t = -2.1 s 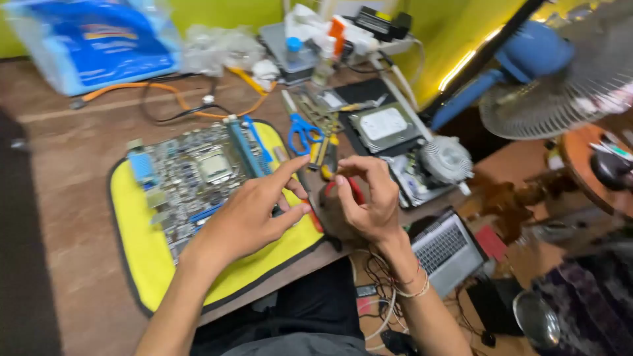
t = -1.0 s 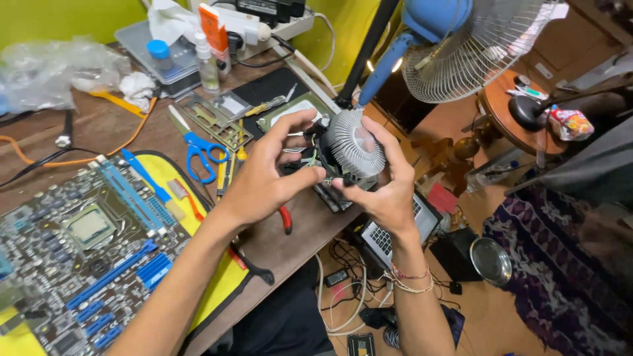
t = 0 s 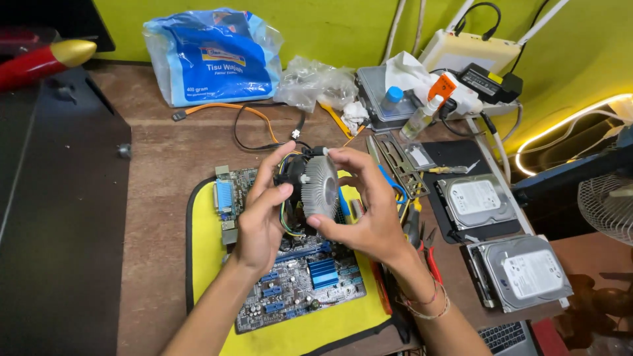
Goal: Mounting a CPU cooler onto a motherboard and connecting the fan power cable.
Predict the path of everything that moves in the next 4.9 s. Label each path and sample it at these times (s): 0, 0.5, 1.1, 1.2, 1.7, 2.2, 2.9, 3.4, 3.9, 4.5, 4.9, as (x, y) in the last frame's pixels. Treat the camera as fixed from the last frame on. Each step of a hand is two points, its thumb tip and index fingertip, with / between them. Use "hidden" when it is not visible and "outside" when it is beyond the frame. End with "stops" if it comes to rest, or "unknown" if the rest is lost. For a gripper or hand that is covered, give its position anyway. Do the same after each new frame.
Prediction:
round CPU cooler with silver heatsink and black fan: (310, 190) (302, 191) (315, 200) (317, 197) (318, 191) (315, 198) (315, 201) (319, 201) (313, 200) (309, 192) (300, 188)
left hand: (284, 186)/(289, 143) (267, 206)/(286, 147) (272, 191)/(298, 159) (275, 196)/(295, 159) (280, 208)/(294, 157) (268, 197)/(295, 157) (263, 199)/(297, 163) (270, 198)/(299, 162) (273, 193)/(292, 164) (304, 198)/(288, 156) (294, 186)/(278, 149)
right hand: (305, 222)/(331, 155) (293, 239)/(333, 168) (308, 237)/(349, 167) (311, 228)/(350, 164) (293, 226)/(343, 161) (295, 232)/(342, 170) (290, 230)/(340, 174) (291, 236)/(342, 176) (289, 235)/(336, 182) (297, 230)/(338, 160) (331, 181)/(335, 161)

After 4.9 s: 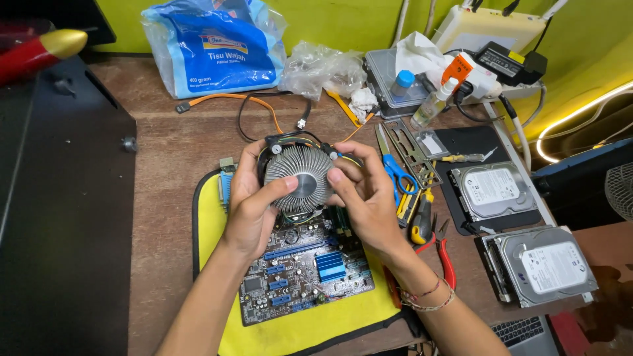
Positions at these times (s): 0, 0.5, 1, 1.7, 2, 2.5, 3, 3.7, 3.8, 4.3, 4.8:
round CPU cooler with silver heatsink and black fan: (300, 180) (295, 173) (297, 179) (311, 179) (300, 188) (300, 182) (296, 175) (296, 187) (300, 188) (310, 187) (312, 184)
left hand: (295, 178)/(279, 140) (288, 175)/(270, 133) (301, 177)/(293, 149) (338, 213)/(323, 150) (330, 232)/(320, 144) (325, 230)/(342, 148) (314, 231)/(334, 146) (317, 233)/(328, 158) (325, 233)/(329, 163) (334, 229)/(335, 165) (337, 229)/(339, 141)
right hand: (334, 173)/(338, 151) (318, 180)/(336, 163) (318, 184)/(326, 169) (324, 183)/(332, 155) (344, 180)/(322, 156) (345, 191)/(332, 175) (346, 187)/(341, 174) (345, 184)/(338, 174) (348, 181)/(341, 173) (360, 175)/(348, 167) (362, 171)/(348, 167)

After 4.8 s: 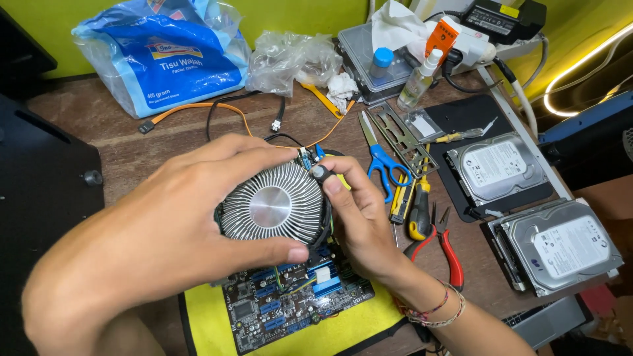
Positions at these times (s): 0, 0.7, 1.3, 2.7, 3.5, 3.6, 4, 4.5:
round CPU cooler with silver heatsink and black fan: (273, 206) (278, 190) (281, 196) (293, 199) (280, 195) stops
left hand: (302, 260)/(297, 152) (282, 256)/(288, 139) (290, 259)/(314, 146) (294, 234)/(292, 130) (318, 209)/(245, 137) (319, 257)/(293, 122) (296, 259)/(319, 165) (299, 258)/(311, 158)
right hand: (331, 181)/(317, 176) (327, 231)/(317, 142) (326, 243)/(317, 147) (348, 205)/(302, 153) (330, 223)/(293, 173) (327, 222)/(290, 186) (327, 233)/(288, 177) (327, 232)/(289, 168)

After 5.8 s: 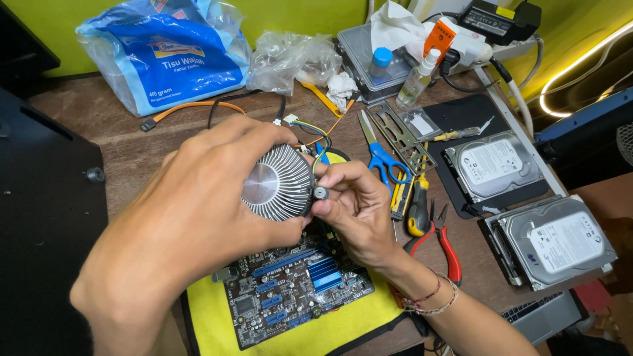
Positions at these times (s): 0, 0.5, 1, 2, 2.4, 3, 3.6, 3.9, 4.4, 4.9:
round CPU cooler with silver heatsink and black fan: (270, 184) (269, 184) (286, 181) (268, 187) (267, 189) (278, 177) (274, 182) (283, 185) (266, 222) (272, 226)
left hand: (294, 230)/(290, 137) (297, 230)/(288, 138) (314, 215)/(295, 150) (292, 222)/(302, 172) (288, 229)/(295, 184) (274, 246)/(283, 145) (249, 189)/(267, 167) (287, 230)/(287, 163) (271, 238)/(235, 201) (238, 237)/(251, 238)
right hand: (315, 206)/(323, 186) (314, 200)/(323, 183) (335, 173)/(335, 154) (313, 193)/(317, 177) (312, 194)/(314, 181) (326, 168)/(320, 160) (317, 204)/(316, 165) (294, 219)/(314, 161) (302, 231)/(287, 200) (285, 230)/(298, 230)

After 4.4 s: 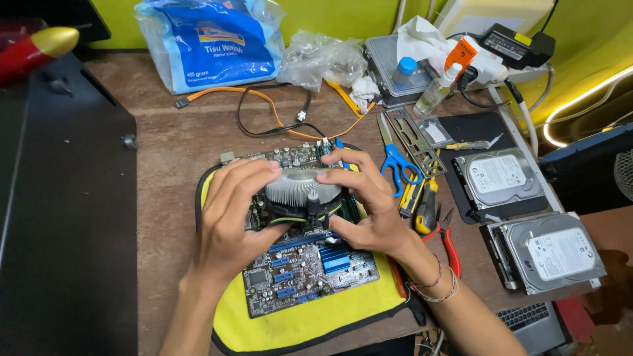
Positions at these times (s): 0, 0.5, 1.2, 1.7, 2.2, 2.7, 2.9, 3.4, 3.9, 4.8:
round CPU cooler with silver heatsink and black fan: (300, 196) (305, 200) (302, 207) (303, 209) (305, 200) (304, 200) (303, 199) (297, 187) (285, 190) (305, 210)
left hand: (302, 212)/(277, 173) (274, 206)/(289, 206) (300, 217)/(289, 194) (298, 217)/(280, 197) (281, 211)/(282, 212) (270, 217)/(282, 223) (264, 198)/(267, 209) (288, 209)/(270, 170) (300, 222)/(263, 159) (322, 248)/(273, 164)
right hand: (330, 209)/(322, 178) (313, 208)/(328, 205) (313, 208)/(322, 191) (313, 205)/(320, 192) (326, 202)/(334, 193) (348, 204)/(337, 159) (343, 209)/(338, 165) (325, 208)/(341, 172) (330, 217)/(319, 180) (321, 249)/(324, 171)

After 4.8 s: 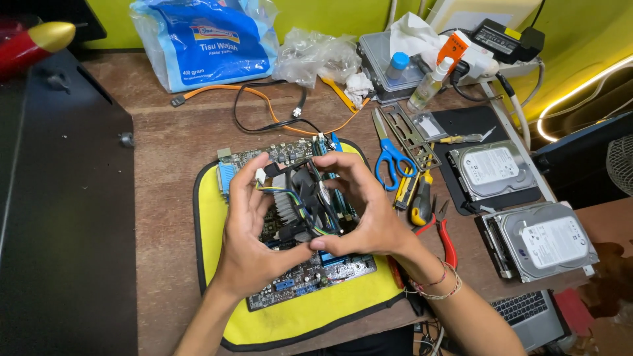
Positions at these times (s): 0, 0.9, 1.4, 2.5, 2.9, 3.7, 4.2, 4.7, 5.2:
round CPU cooler with silver heatsink and black fan: (300, 203) (310, 169) (254, 171) (259, 131) (288, 155) (292, 166) (295, 175) stops
left hand: (317, 239)/(268, 158) (270, 192)/(266, 161) (290, 211)/(222, 150) (264, 180)/(250, 109) (286, 204)/(283, 126) (286, 215)/(286, 150) (279, 212)/(288, 148) (273, 211)/(289, 148) (276, 214)/(292, 152)
right hand: (316, 241)/(318, 164) (331, 190)/(343, 150) (329, 218)/(299, 174) (361, 147)/(349, 144) (317, 152)/(310, 131) (307, 131)/(305, 124) (313, 140)/(310, 134) (326, 147)/(314, 139) (329, 139)/(314, 144)

